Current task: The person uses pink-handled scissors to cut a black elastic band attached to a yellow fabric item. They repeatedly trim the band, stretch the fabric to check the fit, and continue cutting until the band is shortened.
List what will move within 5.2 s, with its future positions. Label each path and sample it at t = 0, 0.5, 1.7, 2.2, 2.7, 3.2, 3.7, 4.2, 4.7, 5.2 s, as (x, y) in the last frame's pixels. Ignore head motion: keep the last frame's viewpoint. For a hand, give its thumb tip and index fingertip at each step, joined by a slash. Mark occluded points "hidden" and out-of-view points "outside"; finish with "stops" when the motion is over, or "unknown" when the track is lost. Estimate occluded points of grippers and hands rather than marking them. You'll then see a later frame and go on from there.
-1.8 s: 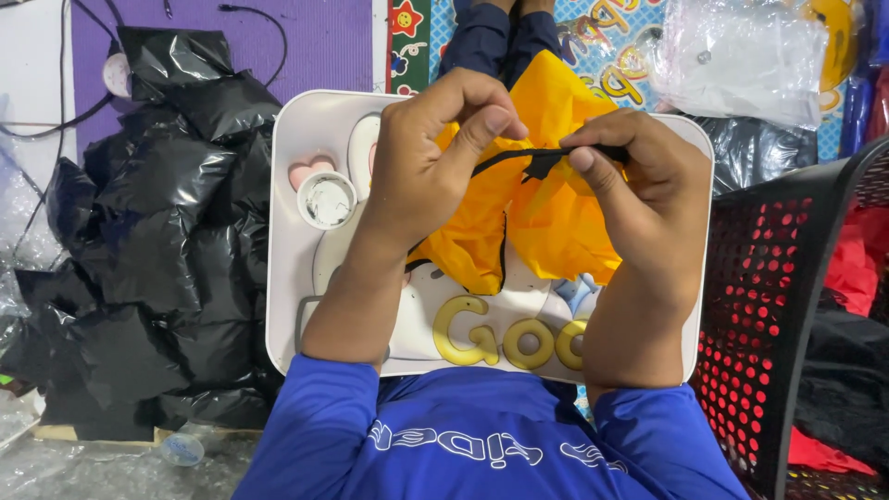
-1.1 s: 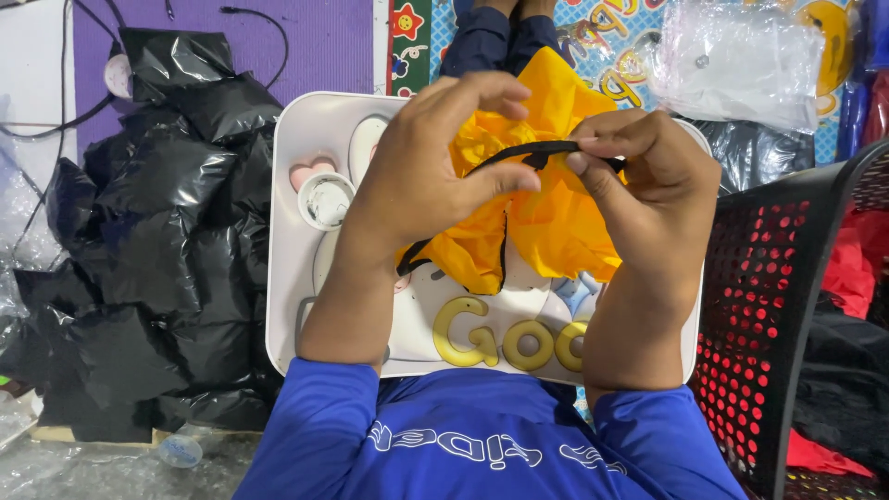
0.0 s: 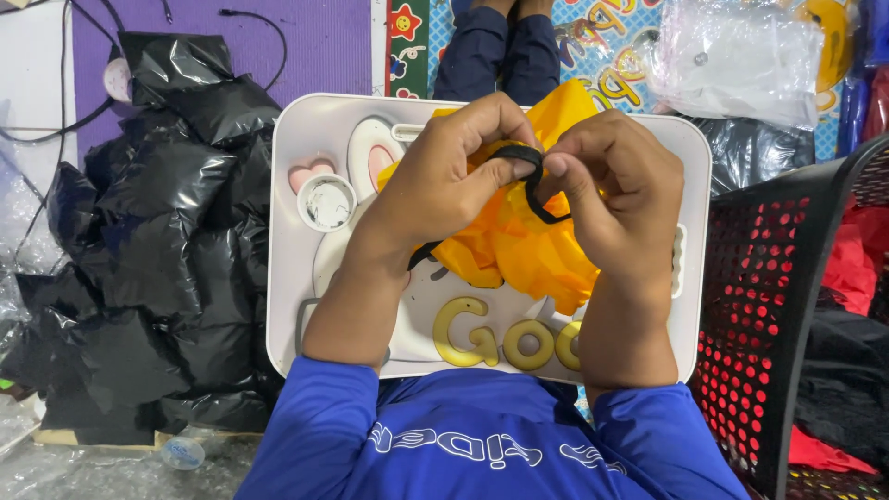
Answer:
yellow fabric item with black elastic band: (517, 215) (523, 211) (513, 243) (512, 253) (520, 265) (517, 264) (510, 265) (503, 265) stops
pink-handled scissors: hidden (613, 257) (613, 257) (622, 268) (729, 303) (598, 253) (584, 253) (605, 256) (572, 254) (578, 250)
left hand: (522, 170)/(529, 152) (504, 162)/(520, 144) (516, 160)/(526, 147) (521, 164)/(534, 153) (532, 168)/(535, 162) (536, 172)/(551, 163) (534, 179)/(548, 172) (525, 178)/(539, 180) (525, 177)/(542, 169) (526, 175)/(538, 171)
right hand: (552, 160)/(557, 164) (682, 151)/(689, 144) (623, 293)/(633, 276) (622, 307)/(639, 287) (641, 347)/(674, 320) (552, 316)/(600, 277) (574, 298)/(591, 278) (558, 320)/(604, 281) (545, 302)/(577, 276) (581, 282)/(585, 277)

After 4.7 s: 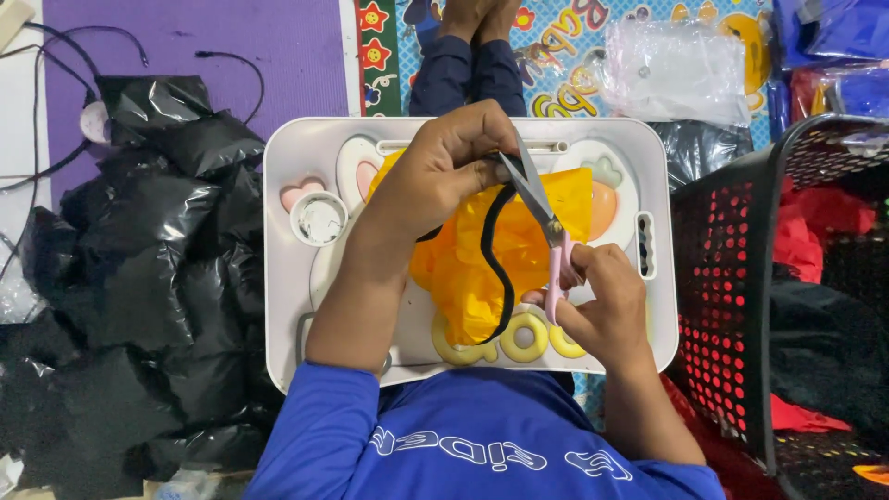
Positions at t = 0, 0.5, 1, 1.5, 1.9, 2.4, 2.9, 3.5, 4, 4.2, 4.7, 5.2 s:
yellow fabric item with black elastic band: (493, 247) (489, 248) (485, 245) (437, 196) (429, 187) (434, 188) (434, 189) (449, 198) (449, 199) (452, 201) (482, 246) (447, 247)
pink-handled scissors: (554, 229) (560, 226) (562, 230) (606, 235) (596, 239) (595, 235) (592, 244) (579, 229) (591, 229) (611, 225) (602, 232) (610, 230)
left hand: (505, 167)/(521, 156) (507, 164)/(517, 158) (510, 173)/(518, 167) (514, 177)/(517, 159) (520, 156)/(519, 150) (529, 149)/(521, 148) (537, 157)/(524, 148) (532, 168)/(514, 161) (535, 170)/(518, 160) (530, 172)/(523, 156) (528, 187)/(531, 174) (513, 208)/(522, 187)
right hand: (533, 287)/(559, 260) (563, 266)/(566, 259) (541, 284)/(570, 262) (578, 295)/(613, 266) (606, 298)/(609, 276) (616, 295)/(612, 280) (575, 309)/(598, 277) (582, 288)/(588, 263) (570, 288)/(597, 266) (571, 299)/(609, 263) (594, 295)/(617, 263) (653, 285)/(656, 259)

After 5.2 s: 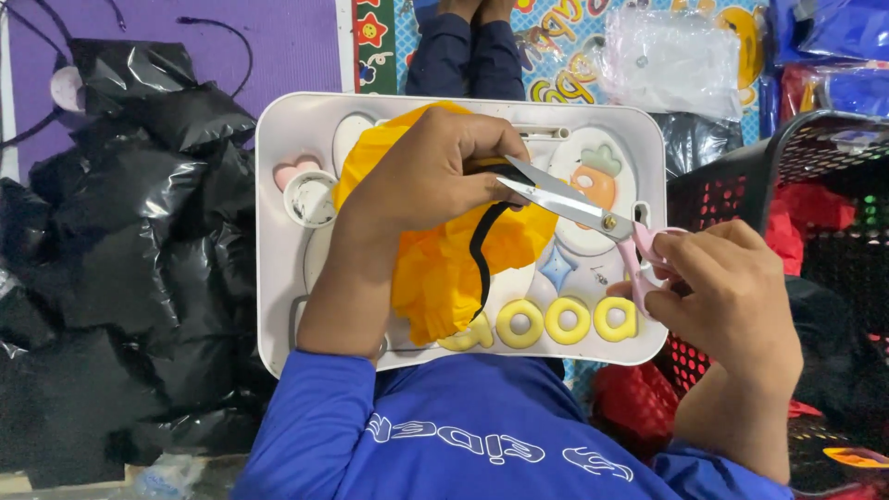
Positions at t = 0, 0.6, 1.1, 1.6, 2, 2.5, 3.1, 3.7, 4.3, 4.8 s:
yellow fabric item with black elastic band: (447, 236) (444, 233) (469, 226) (467, 225) (475, 210) (504, 235) (509, 231) (509, 223) (495, 214) (496, 213)
pink-handled scissors: (610, 224) (612, 220) (605, 222) (580, 221) (640, 179) (682, 90) (730, 72) (740, 99) (576, 201) (587, 197)
left hand: (516, 197)/(527, 176) (516, 195)/(524, 180) (502, 168)/(517, 152) (500, 171)/(517, 158) (524, 159)/(523, 138) (554, 175)/(555, 131) (549, 162)/(555, 139) (540, 140)/(547, 127) (533, 128)/(547, 124) (528, 131)/(549, 126)
right hand: (650, 279)/(656, 253) (624, 260)/(654, 266) (580, 291)/(619, 254) (562, 273)/(598, 256) (575, 253)/(610, 228) (548, 164)/(597, 151) (582, 156)/(632, 139) (597, 180)/(648, 158) (542, 280)/(577, 246) (571, 261)/(602, 238)

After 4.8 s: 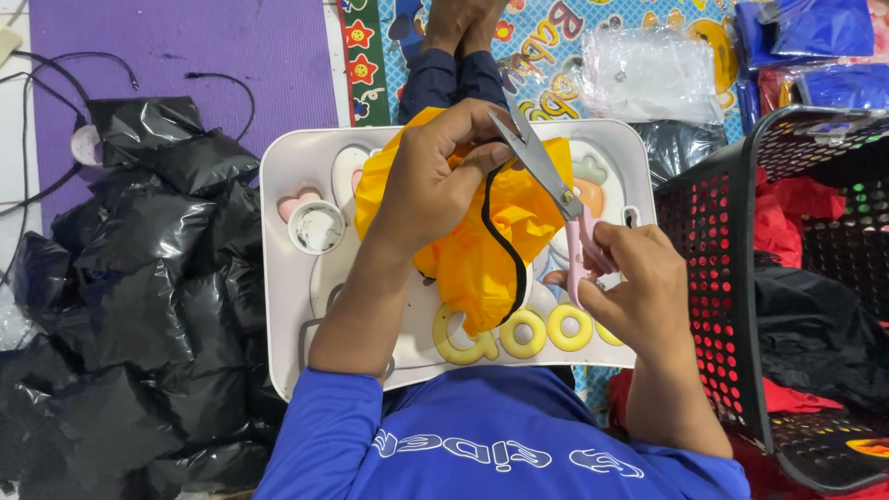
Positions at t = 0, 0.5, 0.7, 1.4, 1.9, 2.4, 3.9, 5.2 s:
yellow fabric item with black elastic band: (481, 225) (479, 221) (475, 217) (473, 213) (464, 198) (431, 160) (501, 218) (482, 195)
pink-handled scissors: (569, 204) (587, 201) (587, 208) (581, 205) (578, 209) (596, 209) (586, 229) (573, 223)
left hand: (504, 147)/(522, 141) (502, 146)/(515, 137) (505, 146)/(516, 136) (511, 153)/(515, 140) (517, 144)/(513, 146) (516, 139)/(513, 145) (477, 124)/(473, 121) (471, 134)/(472, 96)
right hand: (561, 267)/(588, 242) (573, 257)/(603, 242) (560, 278)/(599, 248) (573, 267)/(592, 250) (574, 277)/(598, 254) (582, 272)/(620, 258) (592, 255)/(607, 254) (582, 267)/(598, 256)

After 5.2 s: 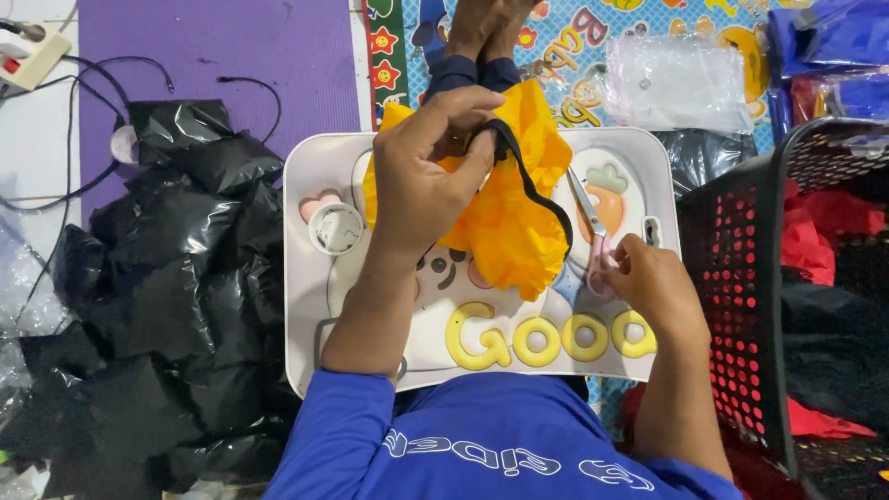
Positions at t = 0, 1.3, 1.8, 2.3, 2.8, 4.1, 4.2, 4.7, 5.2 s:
yellow fabric item with black elastic band: (503, 201) (503, 187) (505, 185) (515, 194) (502, 200) (503, 196) (504, 195) (505, 189) (510, 185)
left hand: (494, 140)/(497, 102) (496, 148)/(501, 145) (488, 151)/(500, 144) (501, 170)/(496, 156) (489, 174)/(494, 150) (508, 172)/(506, 130) (508, 171)/(519, 135) (507, 166)/(508, 151) (504, 162)/(514, 142)
right hand: (605, 275)/(621, 264) (512, 164)/(532, 142) (509, 173)/(524, 142) (552, 151)/(570, 129) (535, 160)/(522, 148) (524, 158)/(527, 141) (534, 163)/(529, 147) (543, 152)/(545, 146) (582, 127)/(581, 129)

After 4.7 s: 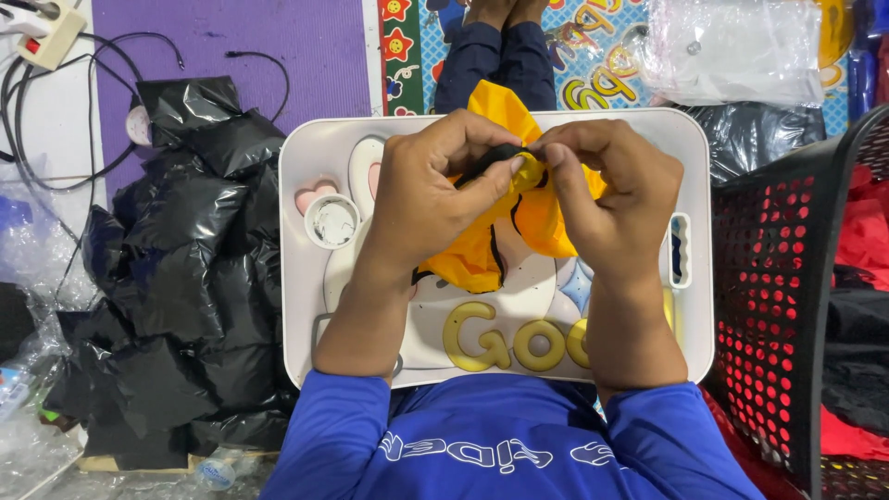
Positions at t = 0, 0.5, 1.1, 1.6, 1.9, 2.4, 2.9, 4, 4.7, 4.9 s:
yellow fabric item with black elastic band: (506, 197) (510, 194) (516, 195) (518, 197) (514, 200) (503, 197) (494, 200) (509, 224) (516, 226) (517, 227)
pink-handled scissors: hidden hidden hidden hidden (612, 241) (612, 241) (612, 241) (603, 226) (592, 229) (593, 231)
left hand: (508, 170)/(509, 155) (505, 166)/(515, 145) (502, 163)/(513, 143) (513, 165)/(508, 147) (498, 154)/(497, 145) (499, 151)/(494, 137) (499, 153)/(475, 119) (515, 183)/(491, 152) (507, 187)/(480, 149) (509, 187)/(479, 150)
right hand: (552, 154)/(554, 147) (599, 126)/(598, 128) (620, 120)/(623, 119) (608, 119)/(631, 122) (669, 121)/(701, 106) (627, 257)/(647, 242) (617, 287)/(634, 271) (578, 318)/(627, 259) (585, 310)/(618, 260) (582, 310)/(617, 266)

